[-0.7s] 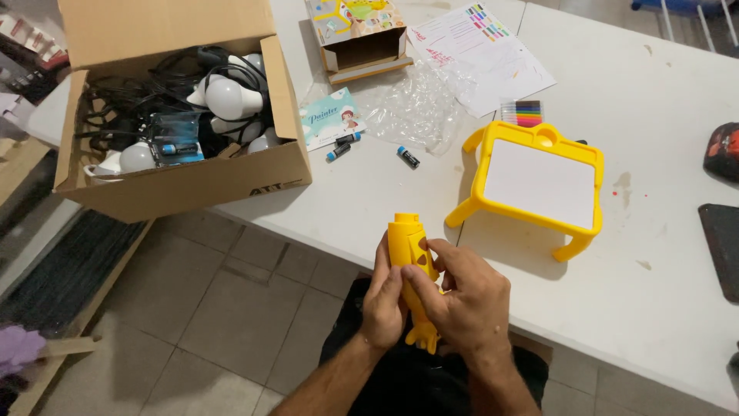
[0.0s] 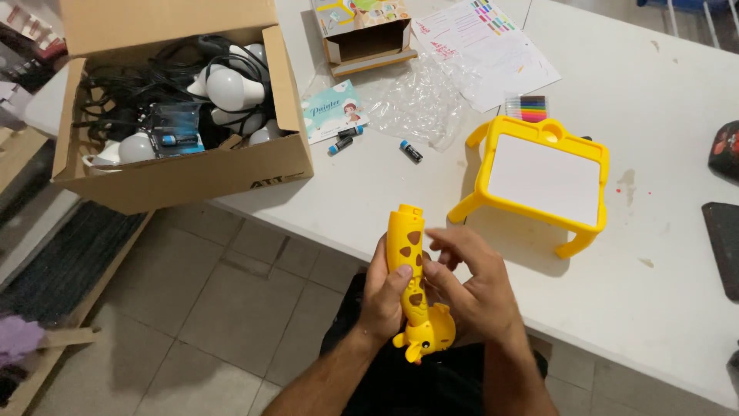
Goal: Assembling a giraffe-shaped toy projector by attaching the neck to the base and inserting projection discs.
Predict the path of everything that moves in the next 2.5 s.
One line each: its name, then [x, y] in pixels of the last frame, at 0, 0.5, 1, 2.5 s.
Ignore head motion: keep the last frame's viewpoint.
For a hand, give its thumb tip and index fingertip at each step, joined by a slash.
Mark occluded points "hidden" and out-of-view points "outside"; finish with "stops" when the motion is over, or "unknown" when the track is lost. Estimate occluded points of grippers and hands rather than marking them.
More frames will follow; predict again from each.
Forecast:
yellow giraffe projector neck: [413, 287] [413, 278] [438, 269] [447, 178]
left hand: [408, 265]/[414, 230] [398, 251]/[411, 222] [405, 297]/[413, 252] [352, 145]/[360, 119]
right hand: [428, 265]/[426, 231] [436, 262]/[425, 215] [488, 277]/[495, 234] [553, 269]/[575, 257]

